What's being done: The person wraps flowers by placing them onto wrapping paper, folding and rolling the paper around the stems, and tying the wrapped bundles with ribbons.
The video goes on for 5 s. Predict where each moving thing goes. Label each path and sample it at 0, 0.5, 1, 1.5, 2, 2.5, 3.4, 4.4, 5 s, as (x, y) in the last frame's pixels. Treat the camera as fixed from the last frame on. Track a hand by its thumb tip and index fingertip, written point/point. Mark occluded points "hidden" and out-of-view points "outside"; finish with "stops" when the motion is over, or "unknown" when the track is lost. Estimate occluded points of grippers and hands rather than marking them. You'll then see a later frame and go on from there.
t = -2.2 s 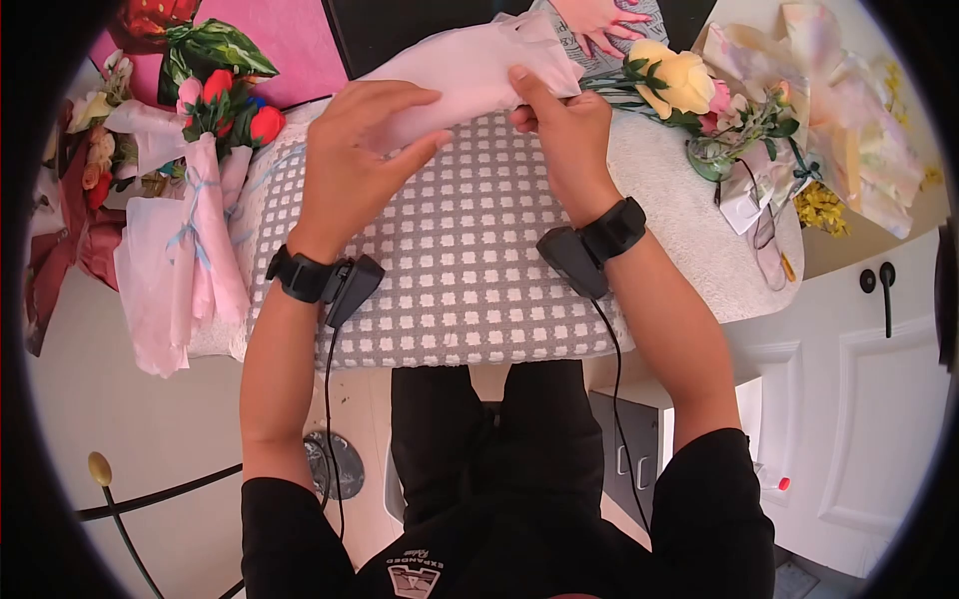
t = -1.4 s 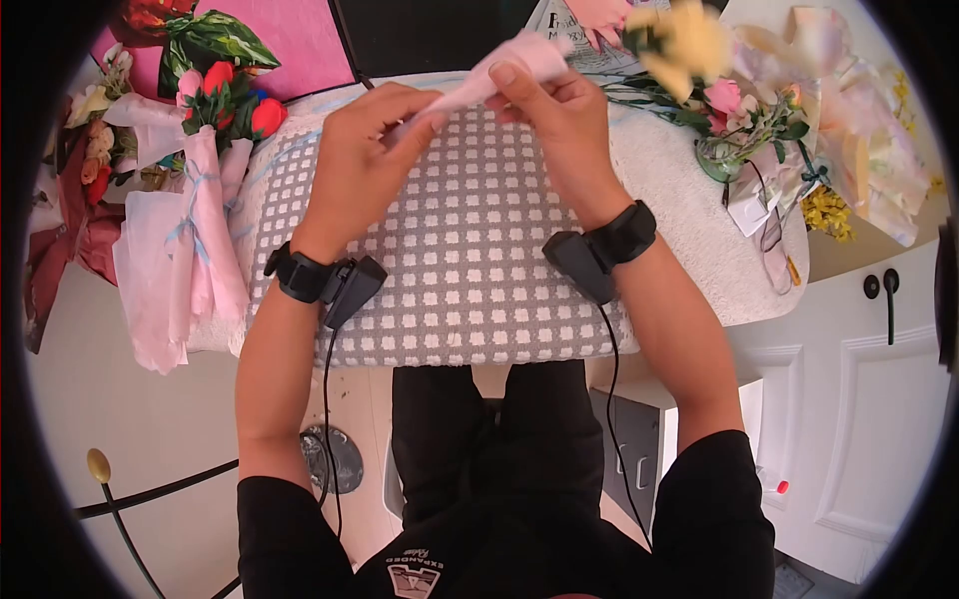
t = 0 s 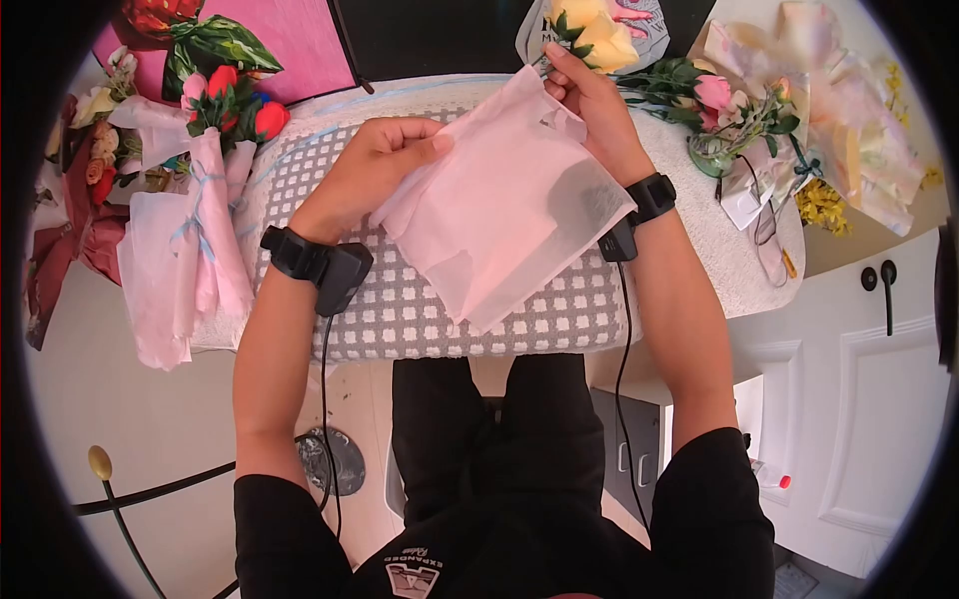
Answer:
yellow flower bunch: (590, 31) (574, 36) (534, 18) (536, 4) (623, 47) (638, 60) (633, 58) (629, 64) (641, 74)
pink wrapping paper sheet: (499, 199) (498, 200) (468, 157) (422, 115) (517, 133) (506, 84) (473, 68) (473, 78) (472, 63)
left hand: (445, 143)/(456, 148) (448, 145)/(460, 149) (420, 113)/(427, 109) (410, 109)/(432, 102) (441, 132)/(457, 117) (427, 119)/(439, 120) (425, 108)/(431, 117) (407, 95)/(428, 105) (419, 104)/(438, 111)
right hand: (555, 51)/(545, 58) (535, 58)/(531, 63) (502, 95)/(491, 97) (529, 64)/(489, 77) (540, 82)/(520, 80) (561, 61)/(543, 71) (545, 59)/(542, 82) (539, 60)/(540, 80) (554, 58)/(550, 79)

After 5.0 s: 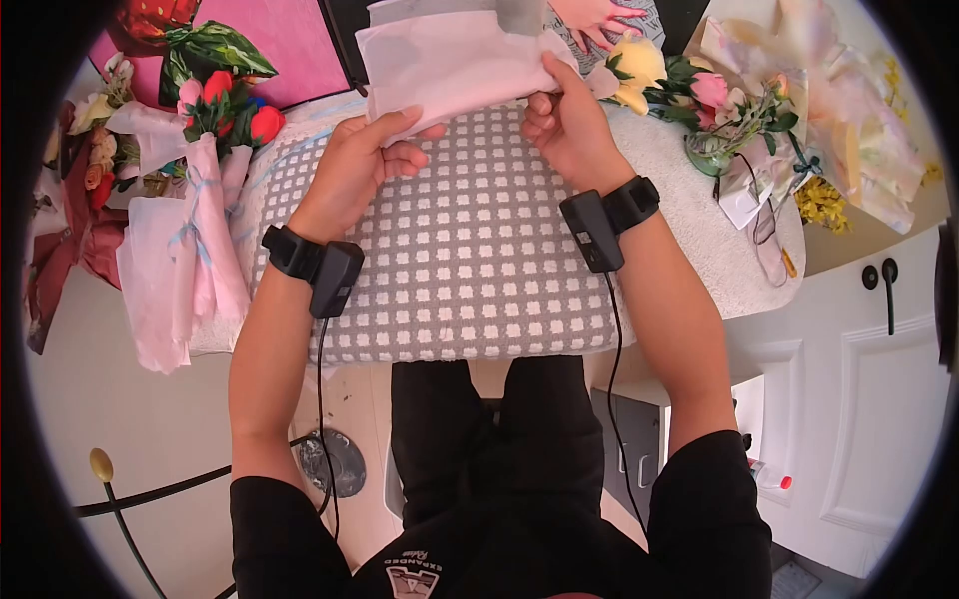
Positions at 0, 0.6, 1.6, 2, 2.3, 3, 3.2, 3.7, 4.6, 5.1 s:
yellow flower bunch: (634, 72) (637, 65) (633, 63) (639, 67) (610, 64) (637, 65) (636, 63) (621, 46) (639, 54) (635, 60)
pink wrapping paper sheet: (462, 64) (456, 62) (471, 67) (477, 67) (468, 63) (488, 79) (483, 77) (470, 66) (470, 81) (469, 86)
left hand: (409, 107)/(428, 114) (399, 112)/(416, 117) (421, 114)/(437, 124) (419, 114)/(435, 120) (419, 114)/(422, 111) (423, 122)/(439, 126) (422, 121)/(436, 122) (412, 110)/(416, 104) stops
right hand: (545, 57)/(542, 79) (541, 50)/(530, 80) (523, 63)/(524, 84) (528, 62)/(530, 80) (525, 66)/(524, 82) (547, 50)/(539, 76) (556, 46)/(540, 74) (547, 51)/(537, 71) (546, 51)/(538, 76) (541, 54)/(515, 78)

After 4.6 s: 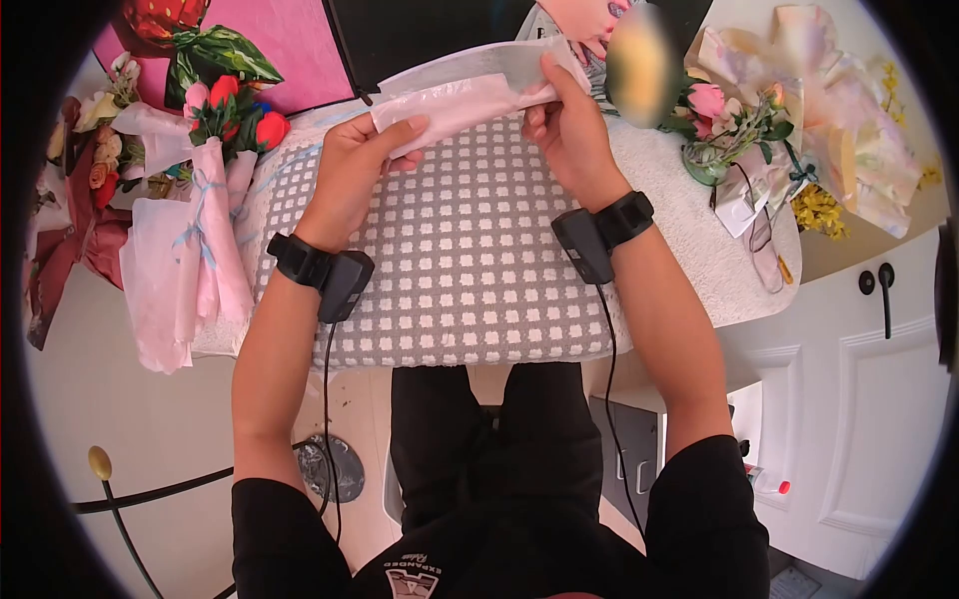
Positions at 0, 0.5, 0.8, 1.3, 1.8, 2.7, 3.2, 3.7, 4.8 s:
yellow flower bunch: (637, 67) (633, 73) (641, 73) (606, 70) (611, 71) (601, 63) (579, 36) (548, 38) hidden
pink wrapping paper sheet: (474, 93) (472, 97) (473, 94) (474, 97) (467, 120) (461, 131) (463, 134) (449, 149) (396, 115)
left hand: (415, 120)/(422, 120) (413, 118)/(425, 127) (411, 122)/(429, 136) (416, 122)/(419, 117) (433, 138)/(442, 142) (425, 130)/(445, 144) (437, 145)/(441, 140) (440, 137)/(463, 169) (400, 107)/(428, 118)
right hand: (547, 64)/(539, 89) (542, 67)/(517, 90) (545, 62)/(511, 77) (544, 66)/(533, 89) (538, 70)/(538, 94) (518, 81)/(506, 102) (498, 87)/(471, 110) (465, 111)/(446, 135) (565, 114)/(584, 128)

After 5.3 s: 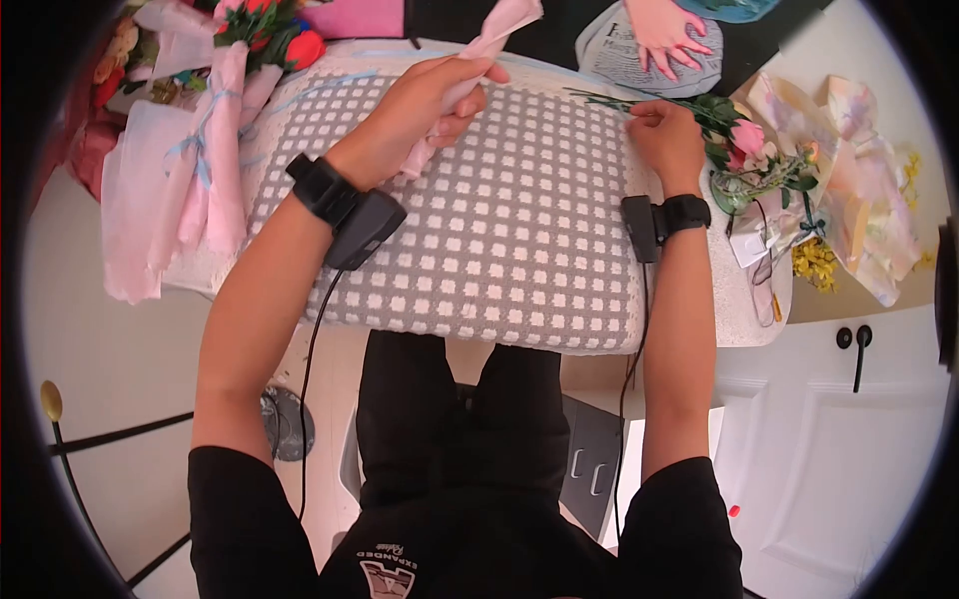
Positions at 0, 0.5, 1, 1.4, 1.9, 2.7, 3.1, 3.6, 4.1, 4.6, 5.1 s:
yellow flower bunch: hidden hidden hidden outside outside (482, 55) stops
pink wrapping paper sheet: (465, 82) (432, 93) (488, 107) (485, 113) (515, 110) (466, 181) stops
light blue ribbon: hidden hidden (551, 130) (533, 107) (509, 78) (499, 139) (511, 142) (476, 107) (472, 117) (488, 127) (495, 135)
left hand: (483, 60)/(503, 82) (467, 57)/(504, 85) (513, 88)/(545, 117) (521, 102)/(530, 146) (478, 60)/(496, 68) (514, 111)/(518, 113) (507, 123)/(512, 124) (512, 152)/(516, 153) (513, 120)/(512, 131) (500, 101)/(501, 120) (489, 110)/(511, 107)
right hand: (639, 123)/(636, 114) (625, 81)/(621, 81) (553, 90)/(539, 83) (543, 89)/(521, 98) (560, 83)/(553, 102) (499, 148)/(516, 155) (508, 153)/(520, 157) (543, 84)/(519, 73) (519, 123)/(520, 118) (511, 154)/(511, 150) (502, 157)/(506, 141)

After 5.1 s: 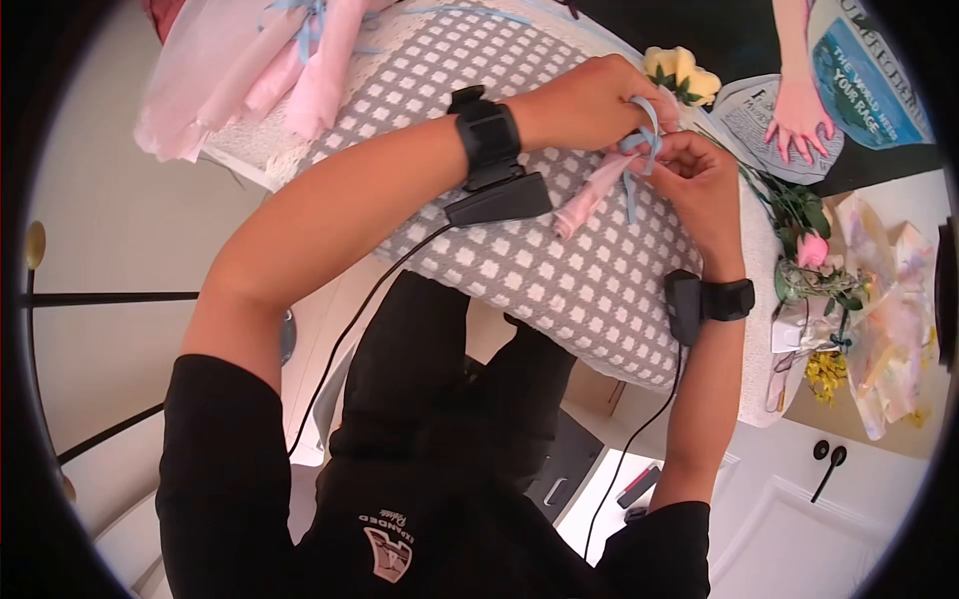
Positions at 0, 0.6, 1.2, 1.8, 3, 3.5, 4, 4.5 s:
yellow flower bunch: (680, 75) (680, 75) (680, 75) (680, 75) (713, 88) outside outside outside
pink wrapping paper sheet: (608, 174) (608, 174) (608, 174) (608, 174) (623, 128) (446, 38) (479, 48) (427, 31)
light blue ribbon: (641, 142) (646, 137) (635, 123) (620, 143) (600, 122) (449, 34) (498, 86) (454, 72)
left hand: (649, 117)/(665, 124) (633, 107)/(664, 119) (626, 86)/(644, 100) (623, 46)/(622, 53) (639, 126)/(618, 125) outside (397, 111)/(399, 39) (328, 98)/(342, 60)
right hand: (639, 166)/(648, 153) (649, 152)/(646, 146) (639, 158)/(646, 161) (627, 195)/(642, 196) (682, 133)/(675, 140) (689, 129)/(677, 143) (684, 131)/(673, 145) (679, 131)/(671, 142)

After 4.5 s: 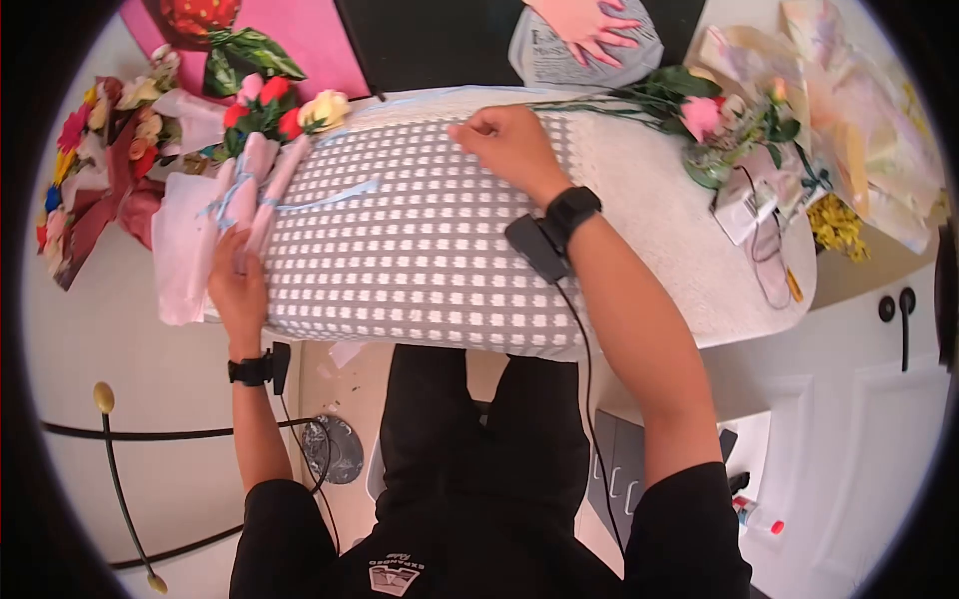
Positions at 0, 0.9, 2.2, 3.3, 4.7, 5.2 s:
pink wrapping paper sheet: (274, 192) (262, 210) stops
light blue ribbon: (304, 204) (324, 197) stops
pink wrapping paper sheet: (181, 246) (181, 246) (129, 271) (431, 156) (489, 137) (485, 145)
left hand: (246, 256)/(243, 232) (226, 313)/(212, 298) (107, 307)/(106, 306) (307, 166)/(322, 163) (374, 126)/(377, 128) (375, 110)/(374, 116)
right hand: (452, 132)/(468, 142) (455, 119)/(470, 141) (455, 123)/(471, 146) (505, 111)/(498, 104) (364, 209)/(358, 205) (344, 258)/(335, 240)

